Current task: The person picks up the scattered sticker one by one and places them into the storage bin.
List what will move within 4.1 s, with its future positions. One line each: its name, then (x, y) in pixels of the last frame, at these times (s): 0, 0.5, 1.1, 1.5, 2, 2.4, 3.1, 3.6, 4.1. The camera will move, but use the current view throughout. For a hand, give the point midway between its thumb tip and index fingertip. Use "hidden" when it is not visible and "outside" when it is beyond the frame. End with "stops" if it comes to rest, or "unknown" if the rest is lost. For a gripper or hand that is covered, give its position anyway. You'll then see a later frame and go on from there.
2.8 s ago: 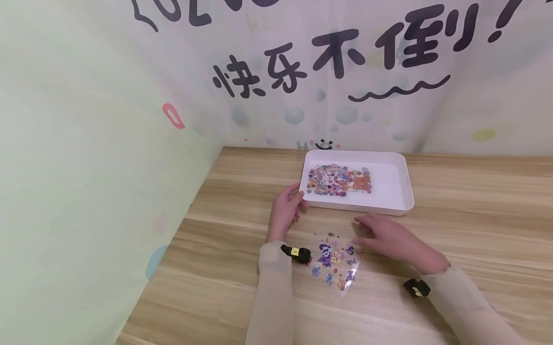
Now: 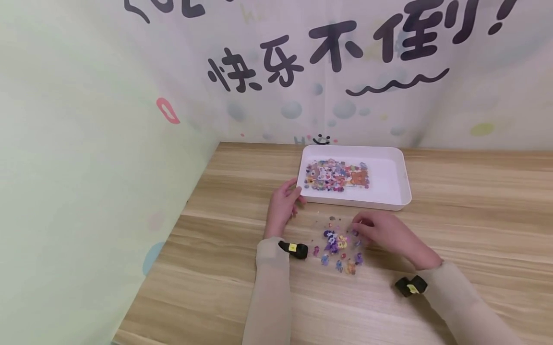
clear sticker sheet with purple cartoon figures: (339, 246) (345, 233) (356, 213) (360, 201) (363, 181) (361, 175) (349, 170) (340, 167) (335, 171)
right hand: (350, 227) (361, 214) (377, 198) (385, 190) (387, 185) (384, 182) (366, 176) (354, 172) (350, 174)

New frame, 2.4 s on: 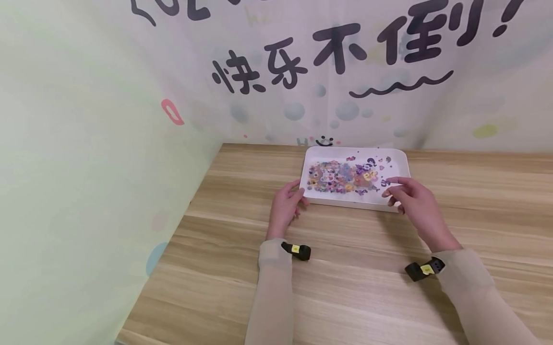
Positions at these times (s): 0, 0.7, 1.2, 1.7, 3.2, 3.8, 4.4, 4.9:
clear sticker sheet with purple cartoon figures: (365, 176) (352, 171) (343, 169) (338, 172) (331, 178) stops
right hand: (387, 184) (369, 178) (358, 174) (354, 176) (346, 183) (345, 187) (348, 188) (347, 191)

